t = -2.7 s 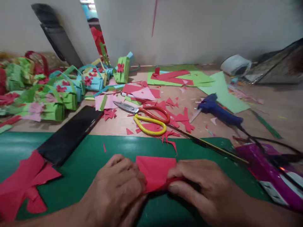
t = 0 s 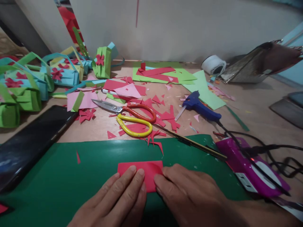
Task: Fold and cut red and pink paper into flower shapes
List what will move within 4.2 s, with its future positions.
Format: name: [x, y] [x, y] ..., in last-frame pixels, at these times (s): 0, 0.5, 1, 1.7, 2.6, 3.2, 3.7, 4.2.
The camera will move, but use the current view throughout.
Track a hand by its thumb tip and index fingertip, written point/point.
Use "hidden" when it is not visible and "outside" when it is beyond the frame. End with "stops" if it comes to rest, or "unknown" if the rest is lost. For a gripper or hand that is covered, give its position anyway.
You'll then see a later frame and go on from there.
right hand: [169, 187]/[154, 182] [170, 182]/[162, 186] [167, 169]/[160, 157] [157, 164]/[152, 165] [172, 223]/[151, 199] outside/[147, 187] outside/[149, 192] outside/[162, 191]

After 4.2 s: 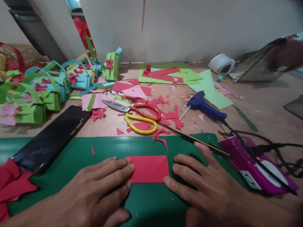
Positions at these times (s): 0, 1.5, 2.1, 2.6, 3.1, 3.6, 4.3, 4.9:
folded red paper: [148, 169] [141, 165] [145, 178] [150, 183] [148, 194] [137, 177] [137, 157] [147, 162]
left hand: [127, 205]/[134, 186] [144, 154]/[149, 167] [147, 183]/[148, 186] [133, 178]/[156, 197] [141, 179]/[144, 183] [133, 148]/[119, 165] [141, 159]/[132, 174] [131, 171]/[131, 176]
right hand: [178, 223]/[166, 183] [167, 195]/[152, 137] [158, 176]/[159, 193] [158, 192]/[158, 205] [159, 191]/[161, 199] [146, 194]/[162, 215] [152, 170]/[160, 180] [173, 157]/[169, 164]

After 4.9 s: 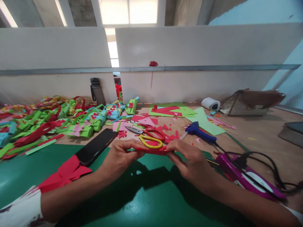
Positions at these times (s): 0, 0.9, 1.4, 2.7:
folded red paper: [154, 151] [155, 153] [157, 154] [146, 149]
left hand: [147, 153]/[147, 154] [145, 149]/[141, 156] [147, 148]/[145, 157] [150, 143]/[147, 147]
right hand: [169, 152]/[167, 156] [170, 149]/[171, 153] [162, 158]/[161, 160] [148, 142]/[147, 137]

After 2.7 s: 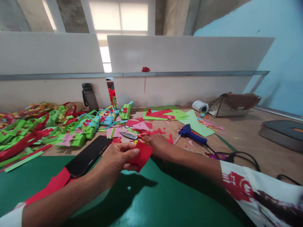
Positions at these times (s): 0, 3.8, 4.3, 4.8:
folded red paper: [141, 156] [131, 147] stops
scissors with red and yellow handles: [140, 139] [167, 160] [169, 161] hidden
left hand: [144, 150]/[142, 153] [135, 136]/[136, 147] stops
right hand: [142, 147]/[141, 142] [167, 180]/[155, 159] [167, 176]/[156, 169] unknown

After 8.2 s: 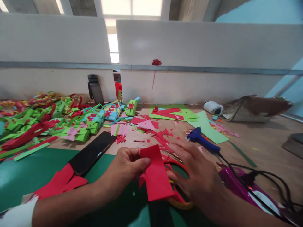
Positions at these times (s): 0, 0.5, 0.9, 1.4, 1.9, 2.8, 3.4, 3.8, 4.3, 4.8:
folded red paper: [156, 173] [161, 184] [157, 186] [159, 181] [159, 184] [157, 177] [160, 178] [160, 179] [159, 183] [160, 168]
left hand: [156, 160]/[152, 168] [161, 170]/[163, 178] [161, 167]/[161, 174] [172, 186]/[175, 179] [169, 190]/[175, 187] [158, 172]/[160, 190] [159, 173]/[165, 184] [161, 173]/[162, 189] [160, 174]/[158, 194] [158, 171]/[156, 175]
right hand: [168, 168]/[162, 153] [163, 201]/[153, 196] [165, 203]/[151, 199] [164, 177]/[165, 184] [165, 173]/[167, 184] [163, 175]/[166, 181] [168, 171]/[172, 181] [167, 173]/[171, 173] [164, 176]/[162, 178] [164, 166]/[164, 172]

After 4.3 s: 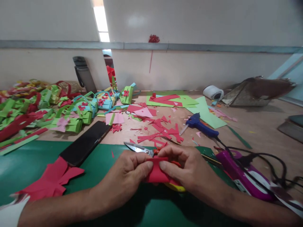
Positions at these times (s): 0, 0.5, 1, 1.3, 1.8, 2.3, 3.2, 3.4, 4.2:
folded red paper: [157, 170] [158, 156] [156, 166] [155, 164] [157, 161] [160, 159] [145, 145] [143, 137] [135, 119]
scissors with red and yellow handles: [159, 157] [159, 157] [159, 157] [159, 157] [159, 157] [159, 157] [159, 157] [157, 160] [182, 148]
left hand: [158, 162]/[156, 181] [156, 159]/[154, 163] [153, 160]/[152, 164] [154, 158]/[151, 163] [158, 166]/[146, 170] [155, 158]/[149, 171] [149, 146]/[147, 152] [146, 138]/[143, 143] [139, 119]/[130, 119]
right hand: [162, 164]/[160, 165] [163, 153]/[163, 159] [159, 163]/[157, 168] [161, 159]/[162, 168] [162, 154]/[165, 164] [161, 153]/[165, 162] [168, 140]/[170, 149] [166, 168]/[160, 157] [178, 136]/[163, 146]

